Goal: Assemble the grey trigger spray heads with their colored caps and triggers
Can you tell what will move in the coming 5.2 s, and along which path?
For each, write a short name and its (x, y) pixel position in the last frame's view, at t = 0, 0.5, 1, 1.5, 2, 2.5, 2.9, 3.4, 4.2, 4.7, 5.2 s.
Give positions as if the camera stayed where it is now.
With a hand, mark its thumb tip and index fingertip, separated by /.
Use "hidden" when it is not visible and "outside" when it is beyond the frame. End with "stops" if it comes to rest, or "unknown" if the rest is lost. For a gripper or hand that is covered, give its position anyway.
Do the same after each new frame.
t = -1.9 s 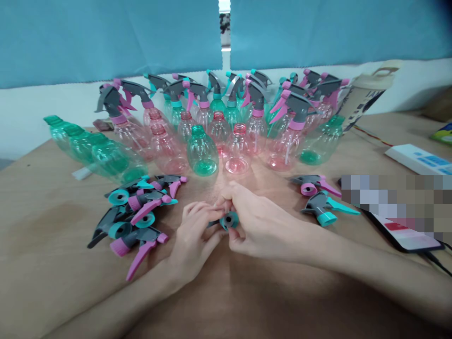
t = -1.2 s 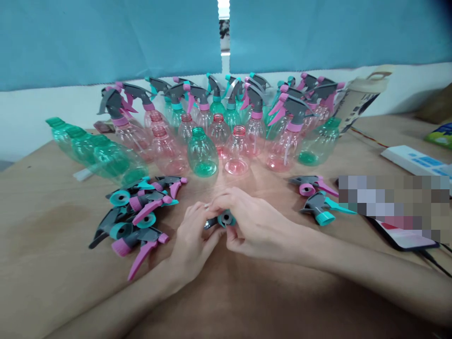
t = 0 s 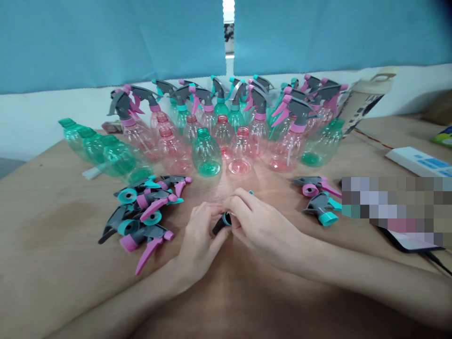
grey spray head with teal collar and trigger: (224, 221) (225, 223) (226, 224) (227, 223) (229, 224) (228, 225) (230, 223) (229, 223) (228, 223) (227, 222) (233, 224)
left hand: (227, 223)/(229, 213) (235, 227)/(227, 215) (236, 228)/(228, 216) (235, 229)/(229, 214) (232, 231)/(226, 212) (231, 230)/(225, 216) (229, 229)/(224, 215) (232, 228)/(228, 215) (232, 229)/(227, 214) (229, 226)/(221, 208) (240, 235)/(226, 210)
right hand: (239, 217)/(226, 221) (238, 218)/(231, 216) (234, 214)/(228, 218) (240, 215)/(242, 219) (244, 217)/(246, 221) (243, 222)/(242, 225) (239, 219)/(237, 221) (247, 221)/(237, 223) (238, 218)/(238, 218) (238, 222)/(226, 220) (240, 231)/(235, 214)

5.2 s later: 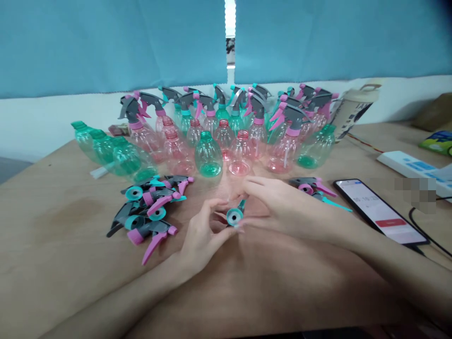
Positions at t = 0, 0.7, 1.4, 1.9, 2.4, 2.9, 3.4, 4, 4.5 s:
grey spray head with teal collar and trigger: (234, 217) (255, 249) (329, 247) (347, 231) (353, 233) (360, 235) stops
grey spray head with pink collar and trigger: (159, 196) (159, 196) (159, 196) (159, 196) (159, 204) (197, 242) (226, 224) (221, 230) (223, 230)
white ring gasket: hidden hidden hidden hidden hidden hidden (219, 224) (224, 228) (227, 229)
left hand: (240, 229)/(228, 206) (259, 254)/(249, 209) (258, 256)/(251, 216) (208, 248)/(213, 237) (160, 219)/(165, 209) (192, 256)/(196, 235) (223, 236)/(224, 224) (222, 241)/(225, 220) (223, 237)/(229, 221)
right hand: (240, 222)/(236, 207) (256, 252)/(229, 234) (328, 248)/(311, 234) (351, 228)/(333, 214) unknown

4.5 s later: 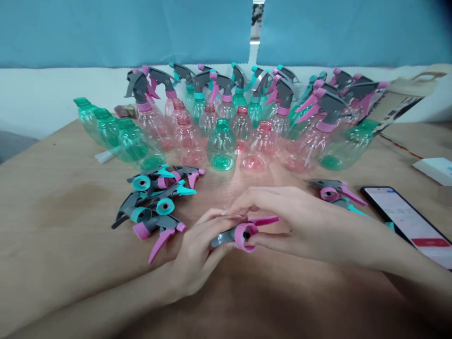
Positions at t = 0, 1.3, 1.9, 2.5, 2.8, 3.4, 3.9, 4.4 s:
grey spray head with pink collar and trigger: (242, 235) (240, 228) (234, 225) (236, 222) (231, 222) (233, 228) stops
white ring gasket: (246, 235) hidden hidden (262, 193) (252, 208) (239, 225) stops
left hand: (239, 243)/(247, 225) (239, 234)/(246, 222) (233, 230)/(242, 217) (237, 228)/(238, 218) (234, 229)/(236, 213) (235, 234)/(241, 217) (235, 235)/(242, 221) (236, 236)/(244, 225)
right hand: (251, 237)/(231, 224) (255, 233)/(222, 203) (259, 232)/(246, 234) (274, 192)/(282, 184) (262, 205)/(262, 190) (251, 218)/(250, 224) (250, 228)/(256, 235) (252, 230)/(251, 235)

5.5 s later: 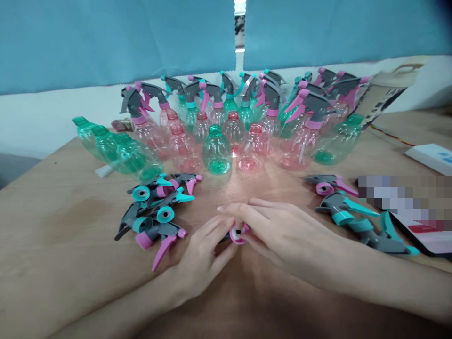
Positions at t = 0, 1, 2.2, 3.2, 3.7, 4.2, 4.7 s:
grey spray head with pink collar and trigger: (236, 234) (233, 236) (235, 237) (243, 228) (311, 228) (339, 225) (342, 233)
white ring gasket: (238, 233) hidden (239, 234) (247, 230) (307, 221) hidden hidden
left hand: (237, 240)/(244, 235) (237, 242)/(243, 239) (236, 240)/(246, 228) (249, 235)/(254, 220) (323, 239)/(312, 216) (345, 212)/(334, 208) (242, 210)/(240, 200)
right hand: (251, 236)/(225, 217) (247, 237)/(239, 242) (246, 241)/(246, 224) unknown

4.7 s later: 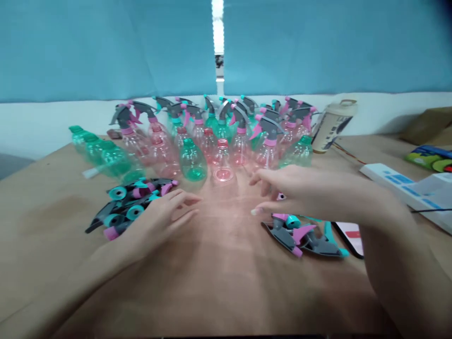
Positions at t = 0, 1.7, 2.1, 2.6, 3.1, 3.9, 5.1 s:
grey spray head with pink collar and trigger: (120, 229) hidden (211, 228) (216, 228) (217, 230) (222, 236) (221, 242)
right hand: (261, 207)/(265, 197) (182, 257)/(173, 239) (217, 237)/(209, 229) (221, 223)/(219, 218) (217, 235)/(224, 222) (219, 235)/(217, 229) (219, 243)/(219, 227)

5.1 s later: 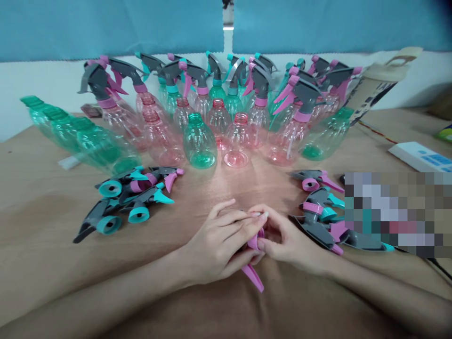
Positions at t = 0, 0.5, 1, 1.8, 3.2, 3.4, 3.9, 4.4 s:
grey spray head with pink collar and trigger: (252, 245) (253, 245) (254, 241) (250, 235) (241, 229) stops
left hand: (256, 250)/(273, 224) (256, 244)/(270, 225) (257, 240)/(270, 219) (256, 235)/(266, 216) (252, 235)/(255, 216) (251, 233)/(252, 213) stops
right hand: (252, 247)/(247, 226) (258, 242)/(239, 214) (254, 232)/(241, 216) (255, 225)/(242, 215) (259, 222)/(260, 222) (263, 222)/(259, 220) (259, 229)/(252, 221) (258, 231)/(252, 222)

